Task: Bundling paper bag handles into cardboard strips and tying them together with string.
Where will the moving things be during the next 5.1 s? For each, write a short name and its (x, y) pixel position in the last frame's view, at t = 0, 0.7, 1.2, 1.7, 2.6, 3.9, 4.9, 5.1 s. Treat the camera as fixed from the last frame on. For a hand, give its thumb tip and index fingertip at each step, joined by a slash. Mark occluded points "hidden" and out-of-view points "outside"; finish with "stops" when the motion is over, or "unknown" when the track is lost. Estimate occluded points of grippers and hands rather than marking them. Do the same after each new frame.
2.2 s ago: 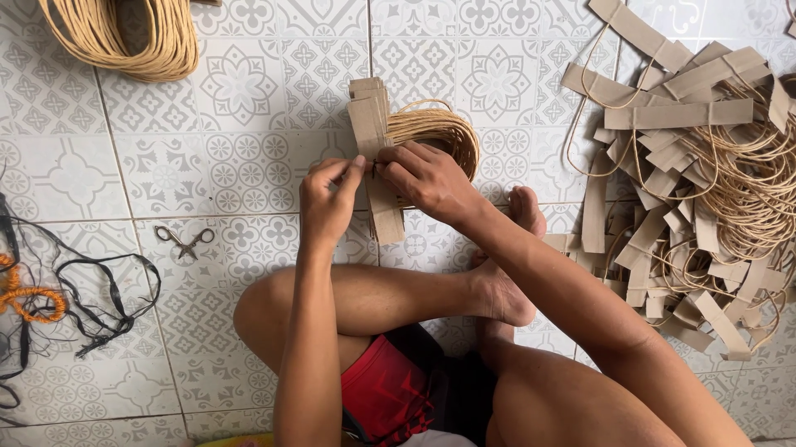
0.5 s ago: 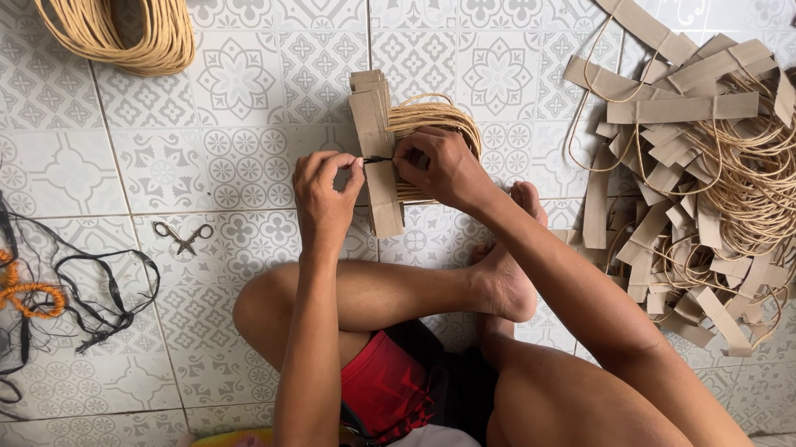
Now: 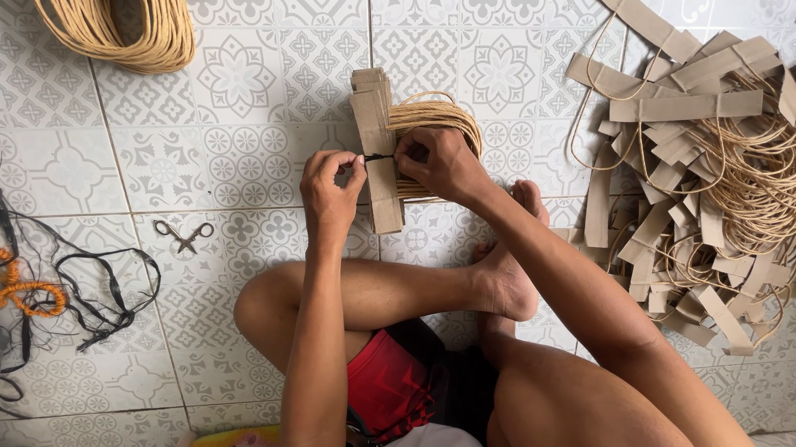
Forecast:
bundle of paper bag handles tied with black string: (400, 148) (399, 148) (400, 148) (401, 146) (397, 163) (409, 160) (403, 158) (399, 156)
left hand: (361, 158)/(355, 164) (358, 159)/(355, 164) (360, 162)/(357, 166) (360, 161)/(358, 166) (414, 215)/(349, 170) (332, 222)/(365, 206) (420, 179)/(362, 137) (413, 178)/(359, 140)
right hand: (398, 163)/(403, 157) (395, 163)/(401, 158) (394, 162)/(401, 159) (396, 160)/(402, 158) (394, 116)/(332, 91) (321, 88)/(355, 75) (448, 149)/(441, 97) (445, 137)/(437, 95)

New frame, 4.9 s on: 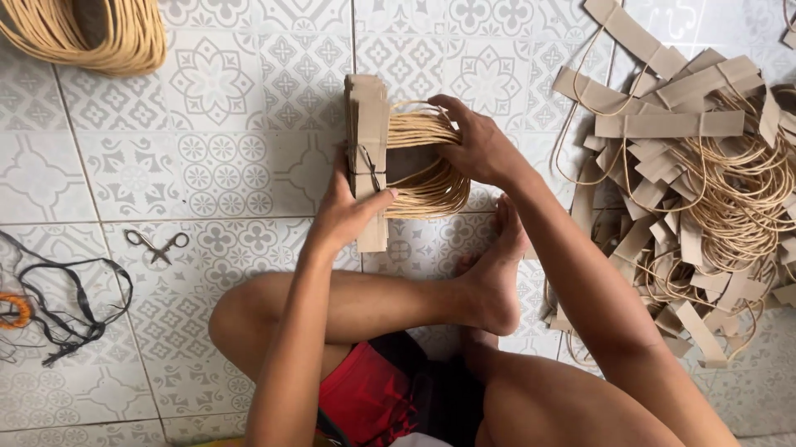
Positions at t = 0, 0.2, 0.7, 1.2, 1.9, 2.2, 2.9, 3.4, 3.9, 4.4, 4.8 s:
bundle of paper bag handles tied with black string: (393, 161) (388, 159) (388, 157) (382, 159) (383, 156) (380, 156) (379, 152) (378, 151) (382, 153) (381, 152) (384, 159)
left hand: (410, 183)/(351, 139) (403, 182)/(348, 142) (380, 180)/(335, 142) (342, 180)/(338, 177) (347, 159)/(345, 151) (346, 160)/(341, 154) (341, 161)/(336, 154) (376, 178)/(346, 140) (348, 178)/(345, 165) (419, 201)/(333, 145) (404, 224)/(341, 173)
right hand: (438, 153)/(432, 100) (435, 140)/(428, 98) (419, 140)/(425, 88) (396, 165)/(401, 160) (420, 116)/(407, 83) (382, 148)/(370, 132) (370, 153)/(366, 146) (376, 152)/(378, 142) (375, 144)/(372, 137) (358, 139)/(350, 94) (370, 116)/(315, 99)

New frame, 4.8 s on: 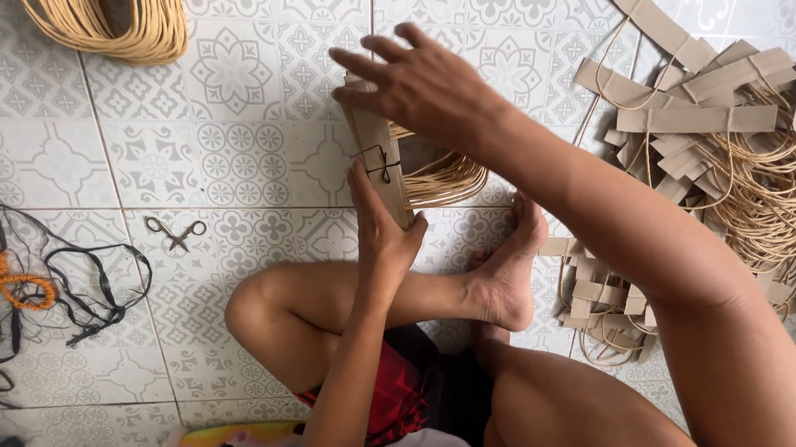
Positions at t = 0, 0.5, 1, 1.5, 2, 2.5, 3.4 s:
bundle of paper bag handles tied with black string: (402, 154) (412, 156) (422, 158) (429, 172) (430, 173) (405, 158) outside
left hand: (420, 220)/(359, 167) (403, 214)/(362, 163) (341, 248)/(371, 222) (336, 236)/(369, 208) (384, 251)/(395, 218) (413, 196)/(374, 180) (237, 12)/(206, 12)
right hand: (391, 109)/(336, 90) (360, 96)/(380, 94) (327, 61)/(340, 33) (372, 59)/(369, 44) (446, 177)/(465, 130) (423, 184)/(454, 130) outside

